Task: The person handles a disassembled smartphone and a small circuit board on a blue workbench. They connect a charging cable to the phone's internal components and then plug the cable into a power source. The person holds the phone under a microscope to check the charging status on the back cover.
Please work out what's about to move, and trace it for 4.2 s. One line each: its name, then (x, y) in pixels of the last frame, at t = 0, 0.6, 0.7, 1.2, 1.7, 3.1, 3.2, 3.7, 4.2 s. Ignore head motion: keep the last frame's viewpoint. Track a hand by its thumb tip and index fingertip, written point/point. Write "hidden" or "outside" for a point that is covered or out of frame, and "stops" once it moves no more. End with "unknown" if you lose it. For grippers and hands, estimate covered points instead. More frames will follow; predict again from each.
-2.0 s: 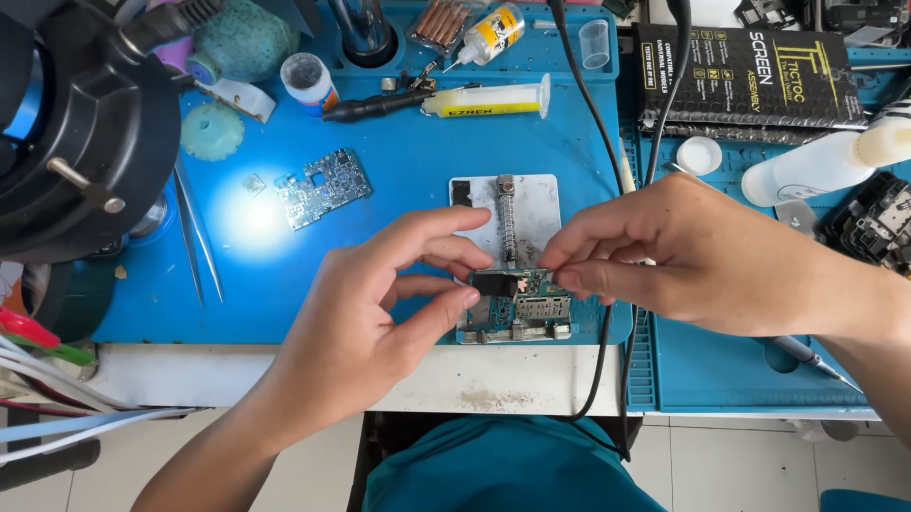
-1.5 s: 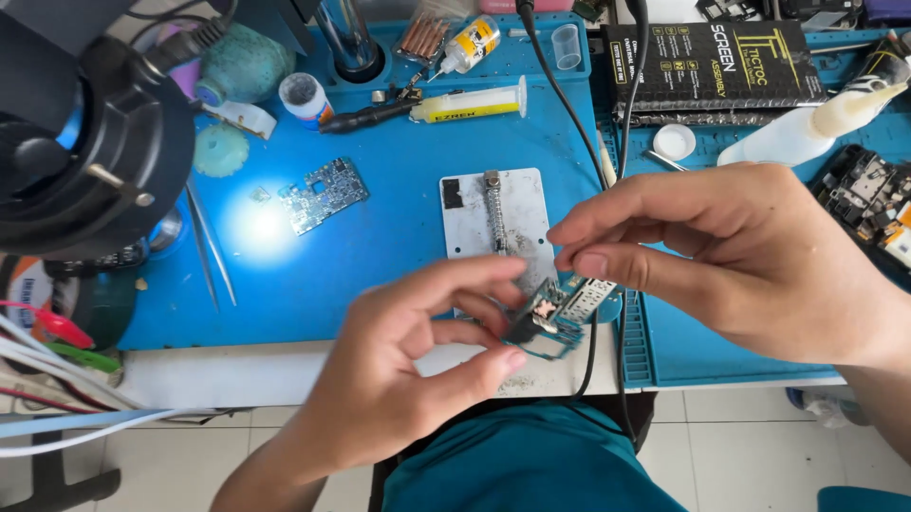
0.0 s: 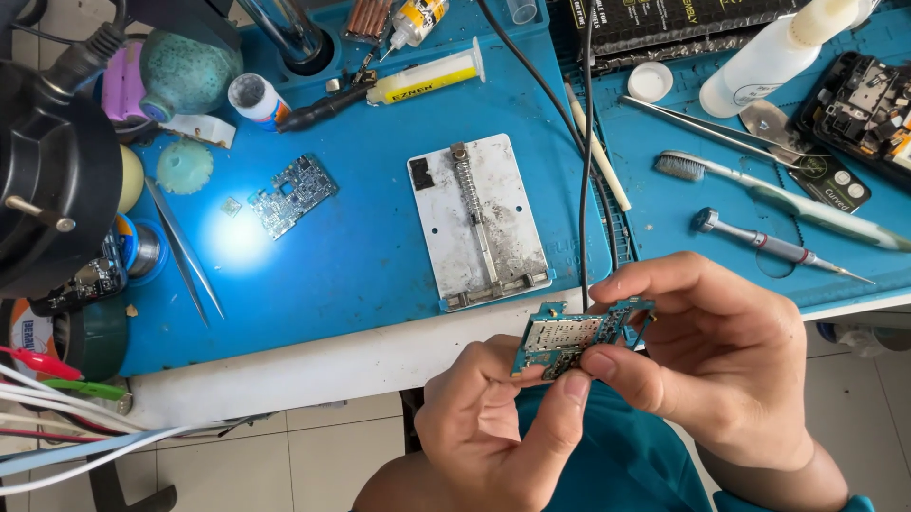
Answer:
teal phone motherboard with metal shields: (581, 336) (572, 337) (574, 336) (576, 322) (598, 386) (689, 364) (706, 350) (641, 336) (655, 308)
opened smartphone with battery and orange flex cable: (864, 114) (864, 114) (864, 114) (864, 114) (864, 114) (864, 114) (864, 114) (864, 114) (870, 150)
left hand: (575, 380)/(545, 380) (575, 383)/(538, 389) (579, 385)/(539, 392) (568, 372)/(526, 356) (577, 405)/(578, 399) (647, 363)/(637, 353) (630, 363)/(625, 337) (660, 338)/(654, 324) (674, 314)/(655, 289)
right hand: (593, 362)/(606, 293) (583, 362)/(583, 293) (586, 359)/(583, 295) (586, 344)/(598, 287) (635, 340)/(609, 337) (746, 362)/(745, 347) (778, 341)/(771, 319) outside outside

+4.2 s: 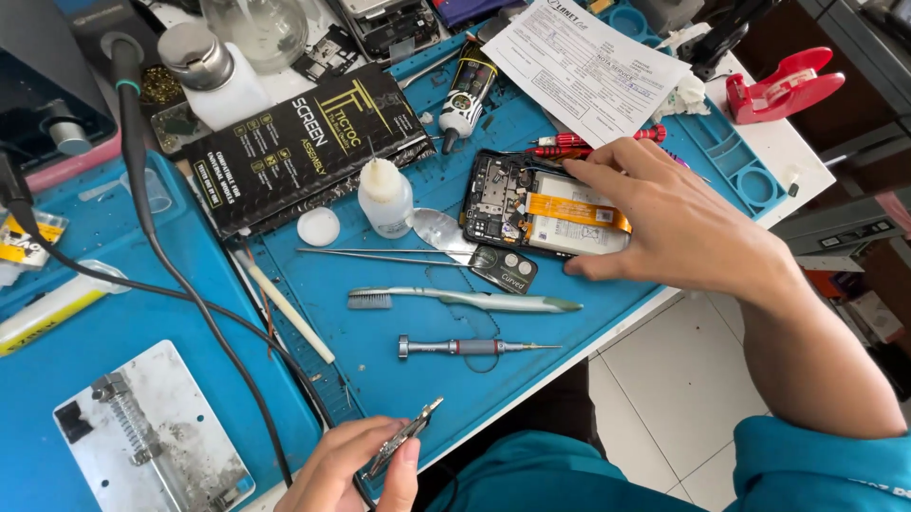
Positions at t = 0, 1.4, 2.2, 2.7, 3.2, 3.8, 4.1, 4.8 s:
teal phone motherboard with metal shields: (400, 439) (393, 439) (354, 463) outside outside outside (507, 494) outside
opened smartphone with battery and orange flex cable: (552, 209) (600, 168) (605, 251) (479, 477) (429, 503) outside outside outside
left hand: (418, 439)/(399, 417) (409, 443)/(392, 418) (372, 474)/(337, 450) outside outside outside outside outside
right hand: (568, 269)/(567, 163) (638, 159)/(617, 131) (615, 357)/(635, 190) outside/(530, 413) outside (503, 492)/(478, 448) (528, 501)/(516, 419) outside

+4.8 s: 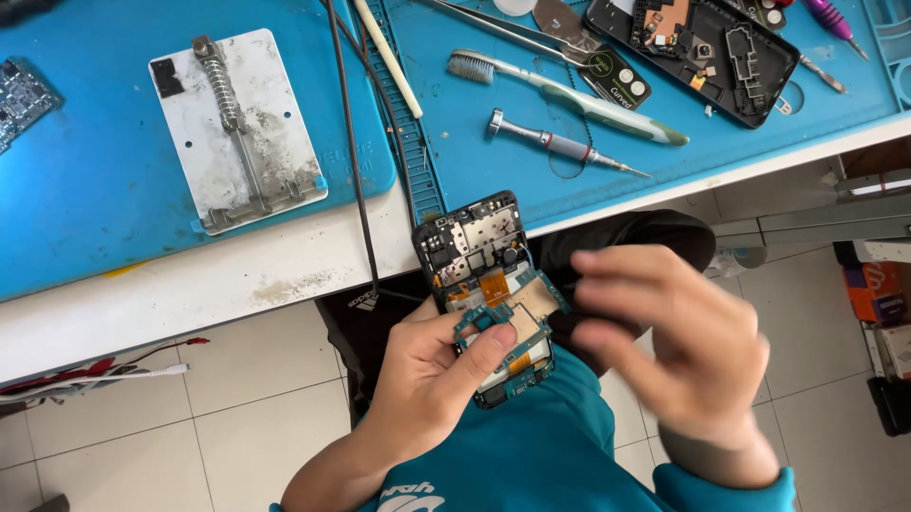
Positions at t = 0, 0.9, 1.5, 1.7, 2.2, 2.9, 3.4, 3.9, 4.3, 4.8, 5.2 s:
teal phone motherboard with metal shields: (515, 316) (579, 273) (513, 267) (507, 264) (501, 258) (498, 265) (495, 266) (480, 262) (481, 262) (508, 256) (508, 269)
opened smartphone with battery and orange flex cable: (484, 292) (500, 321) (491, 312) (490, 311) (490, 308) (487, 307) (485, 309) (484, 308) (482, 309) (504, 305) (505, 318)
left hand: (507, 329)/(484, 379) (529, 372)/(539, 350) (522, 363)/(535, 345) (519, 359)/(534, 342) (519, 358)/(534, 339) (524, 360)/(535, 343) (519, 363)/(529, 349) (519, 363)/(526, 349) (522, 371)/(522, 369) (494, 375)/(457, 374) (477, 300)/(490, 244)
right hand: (578, 330)/(580, 299) (598, 286)/(635, 261) (536, 281)/(535, 254) (531, 270)/(520, 246) (531, 257)/(522, 235) (518, 272)/(514, 247) (513, 273)/(509, 257) (501, 269)/(490, 231) (498, 276)/(491, 230) (527, 267)/(512, 236) (520, 285)/(503, 243)

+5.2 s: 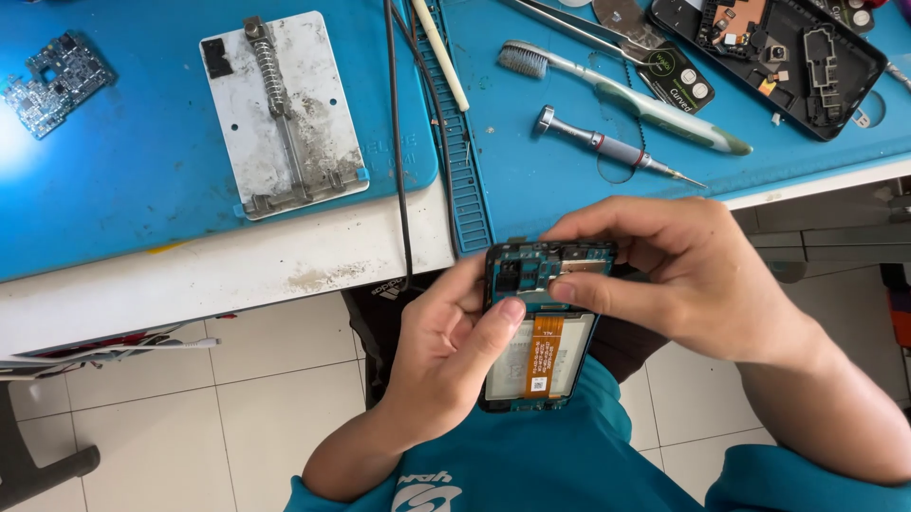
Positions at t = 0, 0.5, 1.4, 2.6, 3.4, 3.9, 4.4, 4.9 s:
teal phone motherboard with metal shields: (548, 274) (527, 282) (540, 297) hidden hidden (542, 312) (558, 291) (559, 300)
opened smartphone with battery and orange flex cable: (541, 326) (527, 315) (537, 318) (580, 369) (571, 356) (539, 323) (553, 327) (555, 331)
left hand: (514, 306)/(530, 247) (499, 311)/(520, 285) (511, 334)/(519, 304) (568, 397)/(552, 352) (540, 356)/(544, 340) (532, 337)/(512, 306) (529, 348)/(538, 271) (530, 339)/(539, 284)
right hand: (559, 292)/(544, 246) (573, 327)/(636, 254) (565, 324)/(579, 315) (583, 362)/(626, 367) (579, 355)/(662, 393) (565, 340)/(629, 356) (578, 319)/(643, 327) (577, 331)/(642, 333)

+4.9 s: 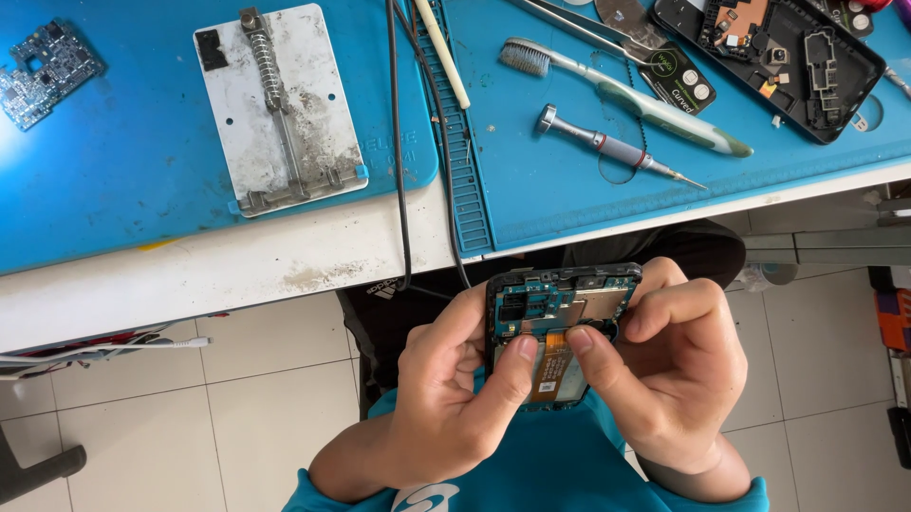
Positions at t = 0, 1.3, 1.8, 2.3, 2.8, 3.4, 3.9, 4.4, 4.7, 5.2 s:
teal phone motherboard with metal shields: (559, 304) (506, 238) (381, 159) (395, 215) hidden hidden hidden hidden hidden hidden
opened smartphone with battery and orange flex cable: (555, 336) (506, 294) (415, 227) (425, 269) (400, 408) (234, 502) outside outside outside outside
light blue charging cable: hidden hidden hidden hidden hidden hidden (82, 271) (82, 271) (62, 272) (55, 383)
left hand: (530, 344)/(540, 288) (482, 287)/(494, 243) (382, 231)/(377, 168) (384, 271)/(389, 242) (339, 457)/(342, 248) (229, 502)/(247, 460) outside outside outside outside
right hand: (577, 335)/(643, 339) (527, 273)/(594, 269) (413, 355)/(428, 203) (422, 339)/(442, 240) (452, 497)/(380, 344) outside/(301, 488) (220, 318)/(205, 318) (228, 360)/(222, 340) (129, 354)/(149, 323) (162, 445)/(166, 448)

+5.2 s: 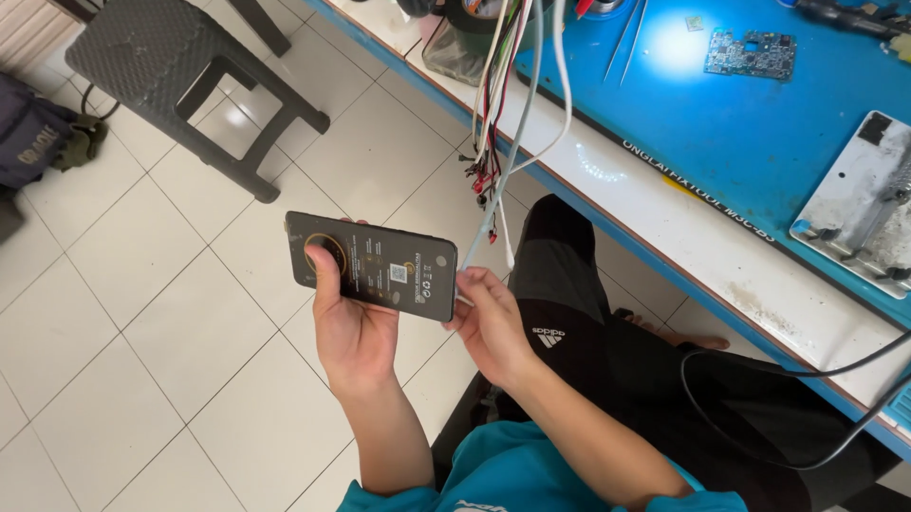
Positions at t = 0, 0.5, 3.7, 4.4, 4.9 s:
light blue charging cable: (498, 192) (587, 224) (658, 203) hidden hidden
left hand: (310, 242)/(342, 225) (306, 230)/(340, 205) unknown
right hand: (460, 276)/(459, 279) (502, 296)/(511, 282) (543, 261)/(559, 236) unknown

